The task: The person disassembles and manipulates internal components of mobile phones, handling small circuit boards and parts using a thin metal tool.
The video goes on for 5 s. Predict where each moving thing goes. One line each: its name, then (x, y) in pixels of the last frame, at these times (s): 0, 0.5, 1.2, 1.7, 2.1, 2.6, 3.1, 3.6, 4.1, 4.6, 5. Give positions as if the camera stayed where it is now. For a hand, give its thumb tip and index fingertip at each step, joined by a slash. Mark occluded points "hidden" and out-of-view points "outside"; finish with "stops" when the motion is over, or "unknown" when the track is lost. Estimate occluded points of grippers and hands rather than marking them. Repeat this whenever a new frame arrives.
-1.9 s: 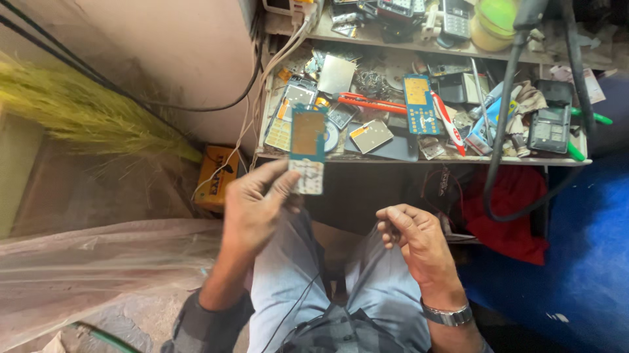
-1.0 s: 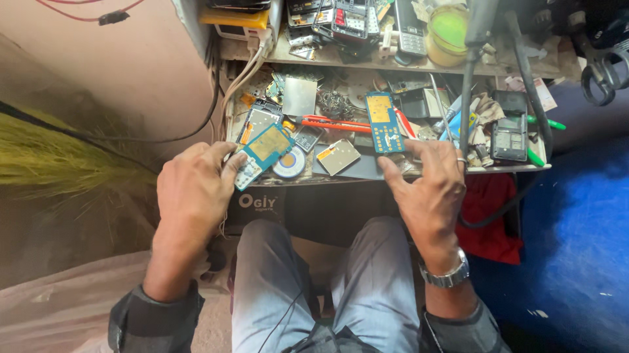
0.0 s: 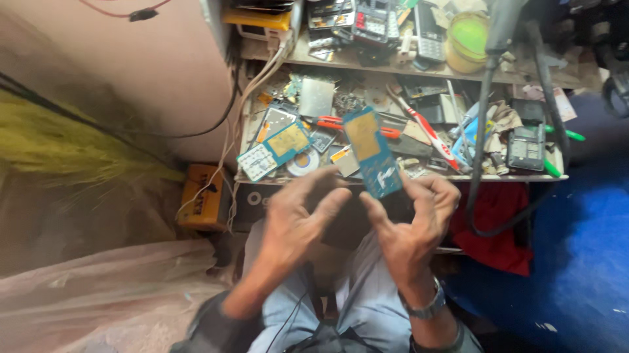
blue circuit board with gold contacts: (371, 152) (340, 214) (345, 225) (342, 227) (339, 226) (338, 216) (318, 205) (310, 207) (311, 208) (308, 209) (305, 208)
left hand: (342, 195)/(333, 170) (340, 226)/(348, 226) (348, 244)/(345, 248) (342, 241)/(349, 240) (342, 239)/(348, 239) (341, 228)/(349, 228) (320, 216)/(327, 219) (316, 220)/(323, 224) (315, 220)/(322, 223) (311, 222)/(318, 224) (309, 221)/(316, 222)
right hand: (363, 196)/(401, 174) (372, 235)/(364, 231) (364, 243)/(365, 241) (368, 241)/(364, 240) (367, 240)/(364, 235) (380, 188)/(377, 186) (360, 157)/(360, 151) (361, 154)/(360, 147) (366, 151)/(365, 141) (364, 156)/(360, 149) (386, 147)/(385, 138)

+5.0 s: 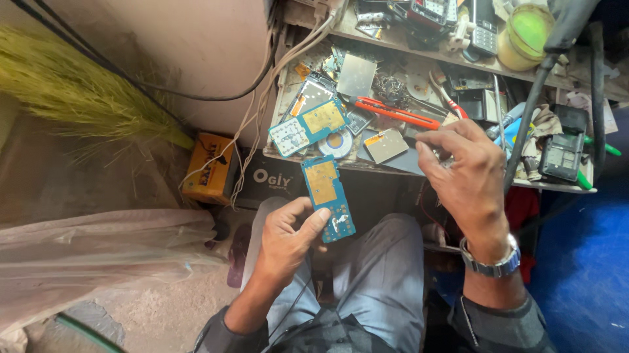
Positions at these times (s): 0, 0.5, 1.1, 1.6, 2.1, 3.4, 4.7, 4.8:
blue circuit board with gold contacts: (328, 198) (344, 218) (347, 227) (346, 229) (347, 226) (439, 125) stops
left hand: (327, 212)/(333, 213) (340, 230)/(347, 228) (345, 242)/(349, 242) (342, 241)/(347, 241) (346, 243)/(347, 245) (410, 236)/(415, 219) (370, 244)/(374, 245) (365, 244)/(366, 246)
right hand: (421, 145)/(422, 135) (370, 231)/(361, 230) (368, 238)/(362, 241) (370, 240)/(361, 241) (367, 239)/(361, 239) (416, 229)/(406, 226) (411, 252)/(418, 236) (427, 240)/(422, 241)

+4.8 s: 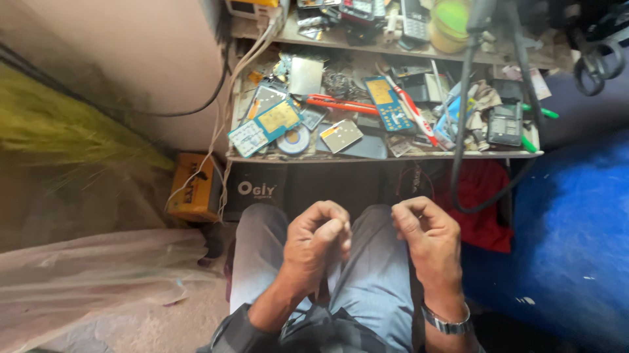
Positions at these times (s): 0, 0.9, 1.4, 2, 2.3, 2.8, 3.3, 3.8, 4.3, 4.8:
dirty beige rag: (484, 100) (484, 100) (484, 100) (519, 86) (488, 95) (477, 84) (474, 88) (497, 76) (482, 79) (482, 79)
blue glue packet: (451, 120) (451, 120) (451, 120) (451, 120) (451, 120) (451, 120) (445, 122) (482, 114) (477, 121) (478, 113)
left hand: (340, 221)/(341, 222) (295, 215)/(299, 215) (280, 216)/(286, 217) (285, 222)/(288, 220) (284, 224)/(288, 222) (287, 226)/(290, 224) (290, 227)/(294, 226) (290, 228)/(293, 229) stops
right hand: (395, 208)/(392, 210) (476, 146)/(478, 146) (483, 125)/(489, 116) (556, 91)/(562, 85) (491, 107)/(498, 94) (461, 99)/(478, 82) (457, 103)/(485, 84) (491, 81)/(519, 64) (471, 85)/(502, 60) (410, 116)/(410, 100)

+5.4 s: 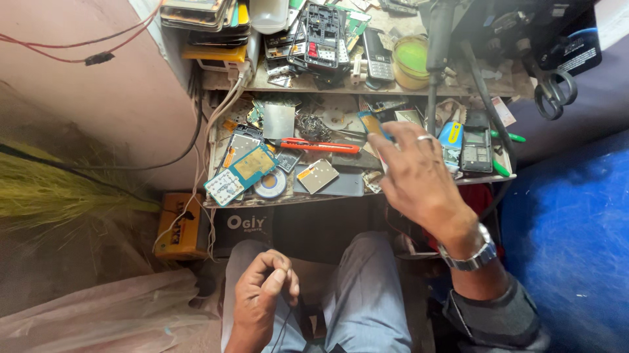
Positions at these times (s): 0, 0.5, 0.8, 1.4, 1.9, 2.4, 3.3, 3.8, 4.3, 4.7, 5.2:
metal tweezers: hidden (344, 127) (347, 125) (361, 81) (360, 207) (360, 248) (454, 220) (473, 123) (478, 118) (476, 104) (451, 193)
dirty beige rag: (450, 111) (450, 111) (450, 111) (450, 111) (450, 111) (450, 111) (450, 111) (450, 111) (446, 114) (443, 111) (392, 202)
red and white toothbrush: (392, 154) (391, 165) (388, 148) (386, 137) stops
left hand: (282, 270)/(285, 271) (282, 271)/(285, 272) (283, 269)/(284, 272) (284, 266)/(285, 268) (299, 249)/(307, 247) (300, 260)/(305, 256) (277, 262)/(283, 262) (286, 259)/(293, 259) (305, 255)/(310, 254) (295, 256)/(301, 256) (382, 192)/(374, 182)
right hand: (387, 172)/(376, 136) (362, 132)/(363, 131) (363, 133)/(365, 126) (378, 99)/(373, 99) (342, 225)/(341, 211) (335, 258)/(338, 244) (424, 209)/(435, 201) (451, 124)/(460, 119) (455, 120)/(461, 114) (452, 108)/(456, 106) (422, 194)/(426, 196)

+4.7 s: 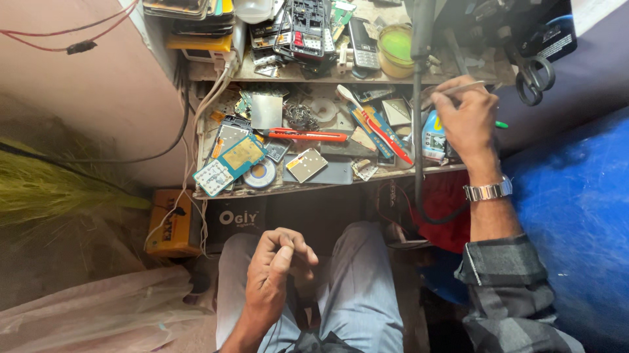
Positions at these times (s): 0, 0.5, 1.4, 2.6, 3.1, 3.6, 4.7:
metal tweezers: (460, 89) (437, 176) (445, 227) (451, 151) (363, 234) (353, 238) (347, 231)
dirty beige rag: (429, 98) (380, 188) (312, 227) (422, 122) stops
left hand: (286, 247)/(293, 247) (370, 177)/(361, 167) (300, 186)/(304, 188) (296, 226)/(304, 226) (293, 242)/(303, 241) (295, 249)/(305, 248) (288, 245)/(296, 240)
right hand: (436, 95)/(441, 93) (409, 178)/(413, 180) (427, 232)/(432, 215) (428, 152)/(415, 161) (341, 243)/(341, 228) (327, 249)/(329, 236) (335, 233)/(331, 229)

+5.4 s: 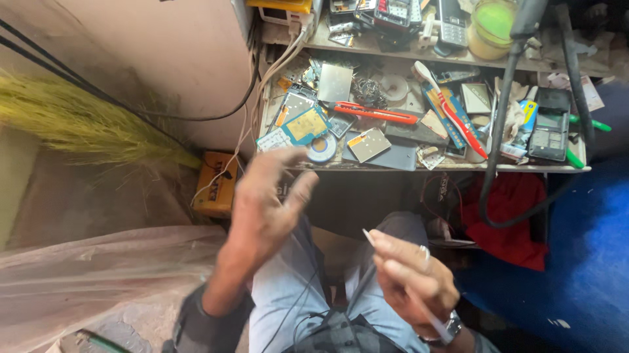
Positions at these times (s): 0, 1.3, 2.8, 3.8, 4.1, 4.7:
metal tweezers: (405, 284) (361, 258) (406, 151) (367, 241) (356, 257) (377, 255)
left hand: (315, 183)/(300, 153) (343, 244)/(350, 245) (347, 147)/(348, 136) (289, 146)/(354, 134) (266, 163)/(345, 136) (262, 173)/(327, 137)
right hand: (376, 257)/(394, 257) (372, 278)/(372, 272) (379, 151)/(386, 141) (367, 232)/(356, 220) (360, 265)/(346, 243) (347, 250)/(354, 239)

